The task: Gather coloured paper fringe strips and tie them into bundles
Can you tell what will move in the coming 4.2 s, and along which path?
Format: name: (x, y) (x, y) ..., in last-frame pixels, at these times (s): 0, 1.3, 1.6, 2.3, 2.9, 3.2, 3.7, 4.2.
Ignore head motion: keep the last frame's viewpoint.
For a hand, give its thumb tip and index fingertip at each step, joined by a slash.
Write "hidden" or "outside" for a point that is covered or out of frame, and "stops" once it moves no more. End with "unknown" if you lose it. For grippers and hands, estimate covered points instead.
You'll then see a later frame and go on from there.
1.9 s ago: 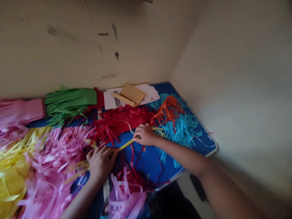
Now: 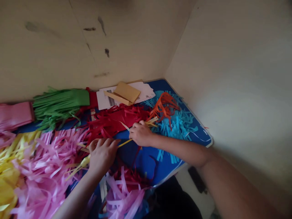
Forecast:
yellow paper fringe tassel: (124, 144) (123, 175) (129, 183) (123, 167) (97, 190) (96, 184) (120, 171) (124, 170)
right hand: (131, 138)/(132, 138) (100, 171)/(105, 159) (101, 169)/(107, 168) (126, 170)/(126, 168) (139, 173)/(139, 170) (134, 172)/(133, 172) (126, 169)/(124, 164) (128, 168)/(127, 168)

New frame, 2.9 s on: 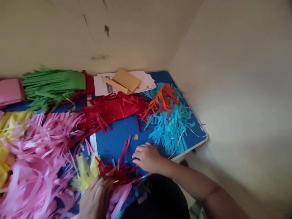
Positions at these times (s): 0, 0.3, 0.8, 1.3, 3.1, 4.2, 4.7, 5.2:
yellow paper fringe tassel: (88, 173) (87, 167) (112, 157) (116, 157) hidden hidden (101, 183) (100, 186)
white string: (181, 137) (181, 137) (181, 137) (181, 137) (179, 146) (142, 138) (114, 149) (109, 154)
left hand: (110, 182)/(113, 181) (98, 178)/(101, 175) (112, 160)/(116, 157) (114, 159)/(119, 161) unknown
right hand: (132, 161)/(132, 159) (127, 160)/(126, 160) (118, 155)/(116, 151) (120, 155)/(119, 155) (180, 131)/(181, 138) (170, 100)/(171, 102) (115, 157)/(110, 163) (112, 166)/(110, 177)

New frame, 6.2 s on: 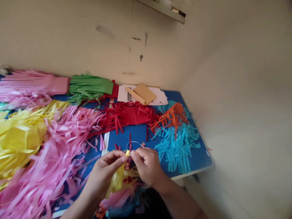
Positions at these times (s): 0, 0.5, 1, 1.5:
yellow paper fringe tassel: (120, 176) (124, 178) (124, 175) (127, 175)
white string: (130, 144) (130, 144) (133, 152) (132, 144)
right hand: (132, 152)/(138, 166) (133, 153)/(129, 155) (134, 150)/(133, 150) (135, 150)/(131, 150)

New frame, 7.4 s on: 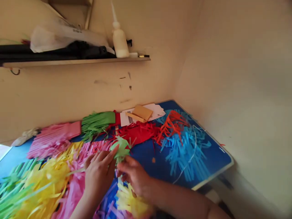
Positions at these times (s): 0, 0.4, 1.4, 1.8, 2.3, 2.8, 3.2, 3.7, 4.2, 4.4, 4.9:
light green paper fringe strip: (121, 149) (131, 147) (120, 153) (138, 150) (137, 151) (138, 154) (148, 158) (141, 161) (144, 160) stops
left hand: (113, 157)/(120, 143) (129, 165)/(122, 148) (115, 172)/(121, 161) (136, 163)/(136, 160) (134, 158)/(135, 156) (130, 170)/(135, 167) (140, 170)/(147, 164) (133, 176)/(139, 163) (137, 157)/(136, 161) (137, 156)/(134, 160) (137, 156)/(134, 157)
right hand: (117, 162)/(117, 164) (132, 146)/(130, 147) (120, 163)/(119, 159) (136, 155)/(138, 152) (163, 142)/(162, 141) (137, 147)/(137, 143) (164, 161)/(160, 152) (147, 170)/(146, 168) (148, 155)/(151, 156) (149, 155)/(151, 156) (149, 154)/(152, 152)

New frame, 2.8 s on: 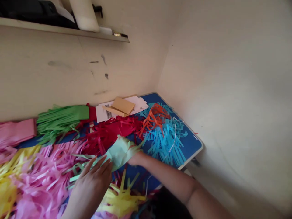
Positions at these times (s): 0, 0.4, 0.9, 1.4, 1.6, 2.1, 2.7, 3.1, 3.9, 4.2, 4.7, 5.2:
light green paper fringe strip: (117, 153) (128, 155) (121, 159) (124, 157) (124, 157) (125, 157) (125, 156) (124, 156) (123, 153) (123, 152) (122, 153) (122, 154)
left hand: (106, 174)/(113, 168) (119, 169)/(127, 162) (110, 178)/(117, 163) (117, 157)/(115, 160) (117, 155)/(113, 160) (117, 155)/(113, 157) (116, 163)/(121, 161) (114, 163)/(118, 162) (114, 155)/(113, 155) (118, 157)/(120, 159) (118, 154)/(119, 156) (113, 159)/(113, 160)
right hand: (115, 146)/(116, 141) (145, 157)/(141, 148) (128, 168)/(127, 166) (129, 152)/(132, 152) (130, 152)/(132, 152) (130, 150)/(134, 148) (137, 158)/(132, 155) (134, 155)/(133, 153) (131, 148)/(134, 146) (128, 155)/(130, 156) (125, 154)/(126, 151) (131, 149)/(133, 149)

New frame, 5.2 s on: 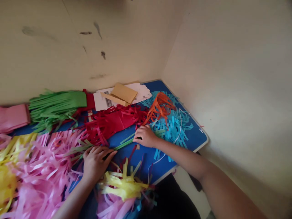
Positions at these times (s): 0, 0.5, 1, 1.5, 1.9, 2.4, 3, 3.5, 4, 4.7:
light green paper fringe strip: (123, 145) (123, 144) (124, 144) (121, 143) (122, 145) (124, 143) (129, 173) (118, 175) (115, 172) (111, 168)
left hand: (114, 150)/(113, 151) (114, 148)/(115, 147) (119, 145)/(119, 146) (119, 144)/(120, 146) (113, 148)/(112, 148) (117, 148)/(122, 147) (107, 173)/(118, 167) (113, 168)/(118, 162) unknown
right hand: (133, 140)/(135, 140) (132, 138)/(134, 137) (127, 141)/(130, 141) (124, 143)/(125, 141) (131, 141)/(132, 140) (128, 141)/(130, 143) (115, 172)/(118, 171) (109, 168)/(113, 160) (126, 129)/(126, 131) (119, 161)/(119, 156)

